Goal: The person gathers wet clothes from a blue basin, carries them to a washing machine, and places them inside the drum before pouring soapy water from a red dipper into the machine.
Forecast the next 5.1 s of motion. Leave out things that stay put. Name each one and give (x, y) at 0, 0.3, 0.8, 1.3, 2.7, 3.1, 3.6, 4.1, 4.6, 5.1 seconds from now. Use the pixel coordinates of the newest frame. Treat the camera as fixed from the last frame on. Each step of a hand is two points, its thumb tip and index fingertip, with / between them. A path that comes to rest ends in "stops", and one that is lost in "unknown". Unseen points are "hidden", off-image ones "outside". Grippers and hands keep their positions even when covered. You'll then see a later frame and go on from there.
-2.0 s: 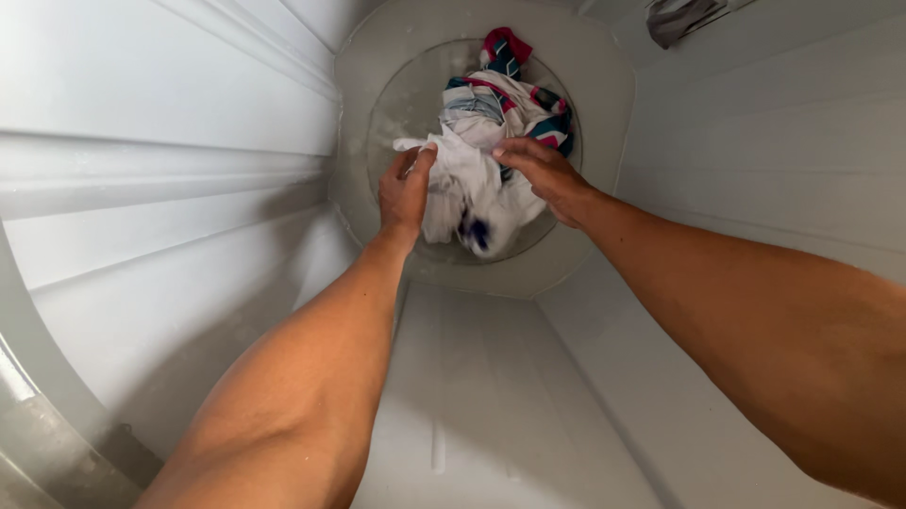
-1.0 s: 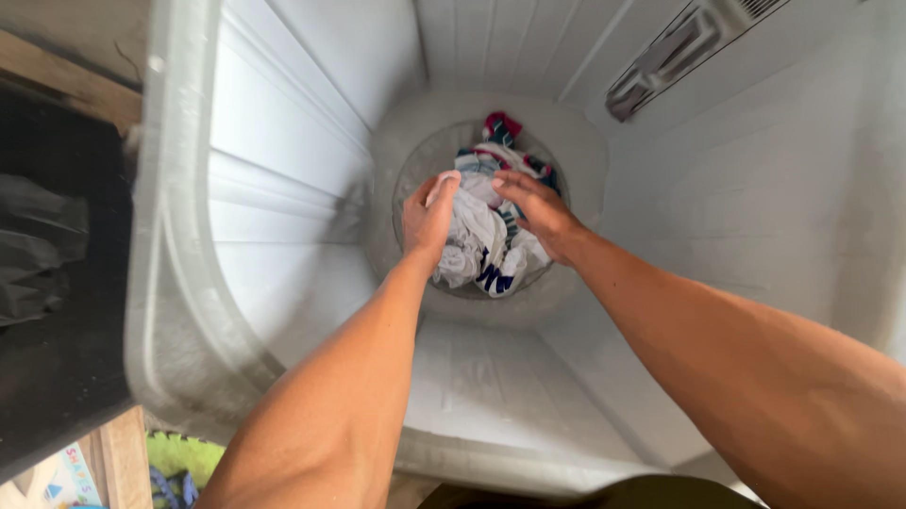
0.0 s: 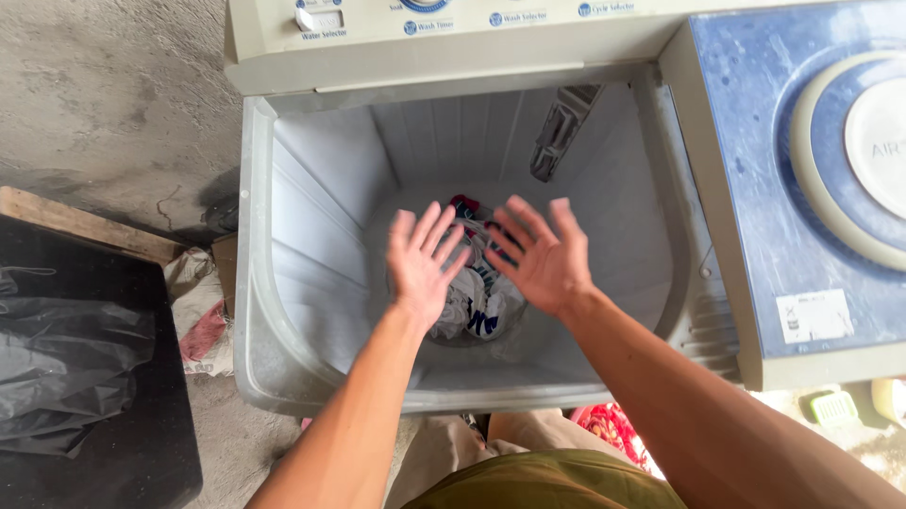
left hand: (423, 218)/(439, 212) (374, 203)/(430, 175) (338, 215)/(409, 154) (360, 265)/(442, 183) outside outside outside outside outside outside
right hand: (526, 212)/(512, 211) (603, 182)/(534, 159) (673, 167)/(583, 125) (740, 209)/(629, 151) outside unknown

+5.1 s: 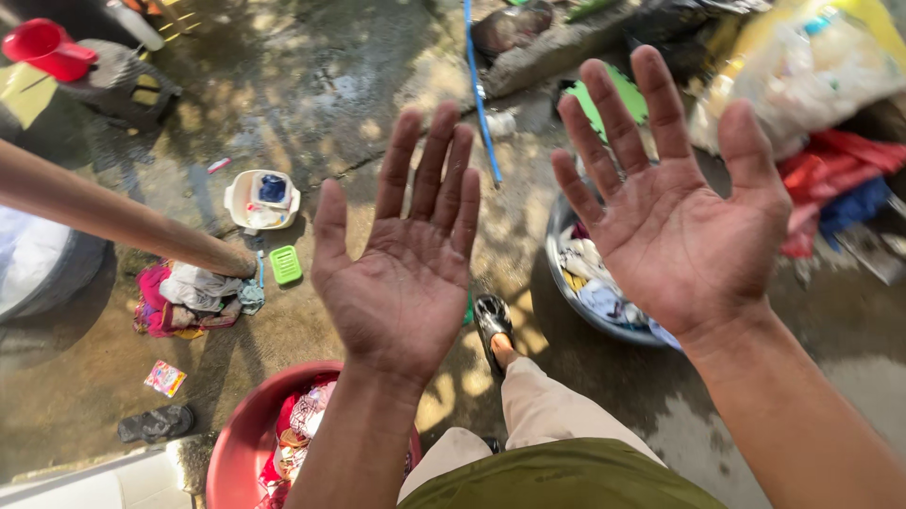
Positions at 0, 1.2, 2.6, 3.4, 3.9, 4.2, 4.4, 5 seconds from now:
left hand: (326, 179)/(408, 116) outside outside outside outside outside outside outside
right hand: (743, 104)/(646, 57) outside outside outside outside outside outside outside

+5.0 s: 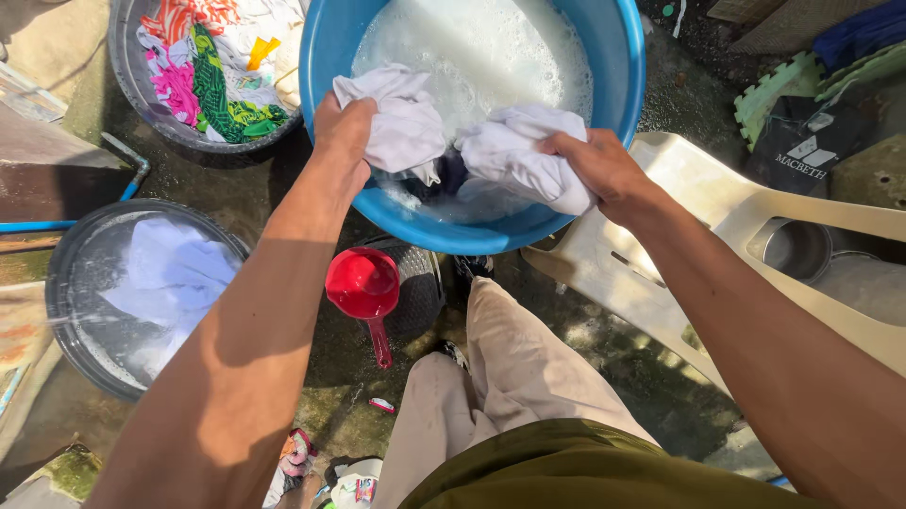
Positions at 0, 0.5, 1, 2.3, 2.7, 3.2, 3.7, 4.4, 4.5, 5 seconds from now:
bundle of wet white clothes: (474, 139) (485, 100) (436, 105) (274, 337) outside outside outside outside outside outside
left hand: (374, 105)/(373, 80) (367, 89)/(389, 91) (272, 63)/(315, 14) outside/(16, 400) outside outside outside outside outside outside
right hand: (544, 145)/(540, 150) (575, 92)/(542, 75) (596, 33)/outside outside/(184, 303) outside outside outside outside outside outside

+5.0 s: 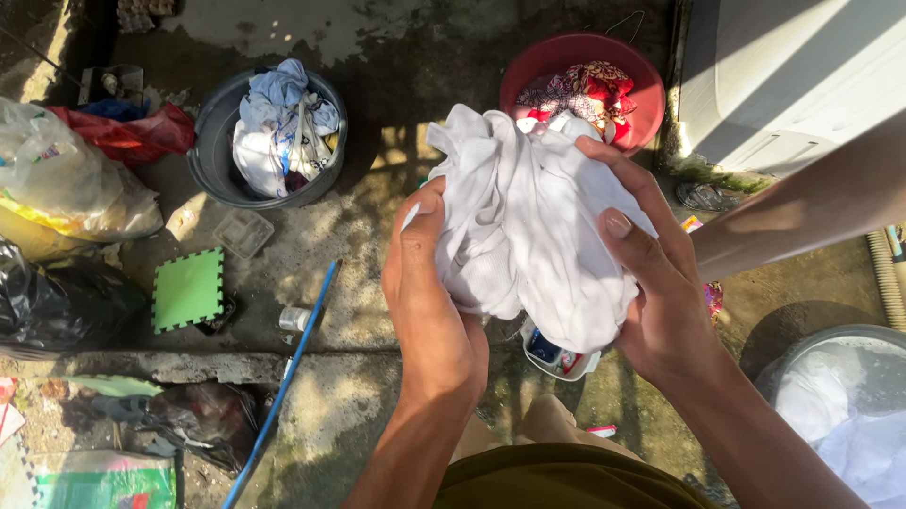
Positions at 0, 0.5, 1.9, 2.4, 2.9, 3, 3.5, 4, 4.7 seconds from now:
bundle of wet white clothes: (531, 223) (403, 101) outside outside outside outside outside outside outside
left hand: (423, 208)/(460, 179) (323, 87)/(336, 26) outside outside outside outside outside outside outside
right hand: (606, 218)/(583, 149) (443, 88)/(457, 42) outside outside outside outside outside outside outside

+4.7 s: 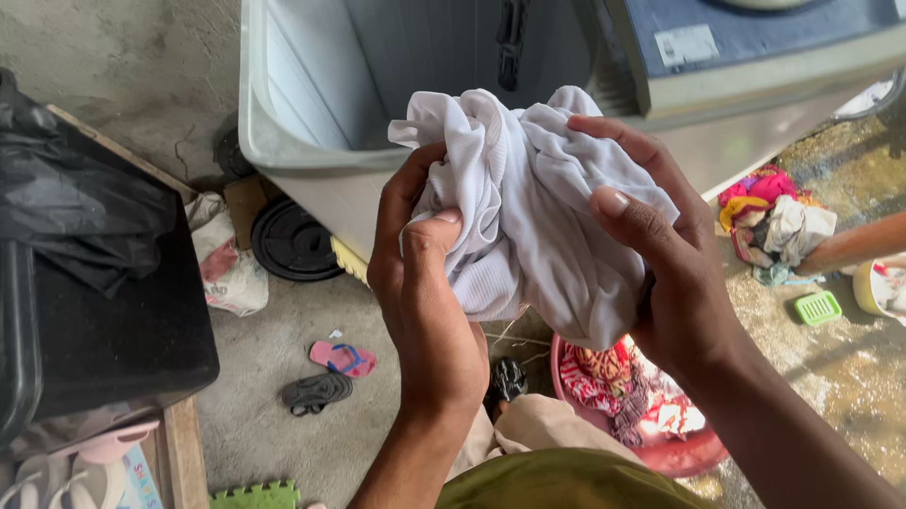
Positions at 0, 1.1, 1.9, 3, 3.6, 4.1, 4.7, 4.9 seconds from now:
bundle of wet white clothes: (531, 212) outside (439, 105) (396, 168) stops
left hand: (442, 219)/(450, 149) outside (399, 79)/(408, 81) (376, 155)/(382, 168) (389, 98)/(396, 110) (383, 75)/(394, 73) (442, 51)/(472, 51) (466, 52)/(503, 62)
right hand: (594, 194)/(579, 126) outside (449, 67)/(447, 67) (442, 134)/(448, 136) (470, 56)/(462, 74) outside/(493, 11) (593, 74)/(562, 55) (569, 149)/(648, 78)

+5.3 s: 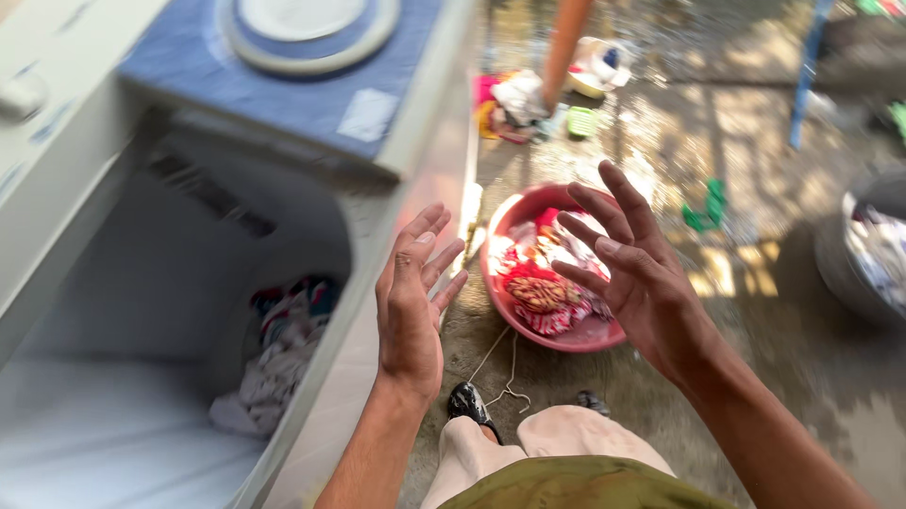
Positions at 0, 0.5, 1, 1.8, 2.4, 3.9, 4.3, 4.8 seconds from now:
left hand: (420, 240)/(441, 209) (760, 197)/(738, 177) outside outside outside outside outside outside
right hand: (604, 245)/(606, 166) outside outside outside outside outside outside outside

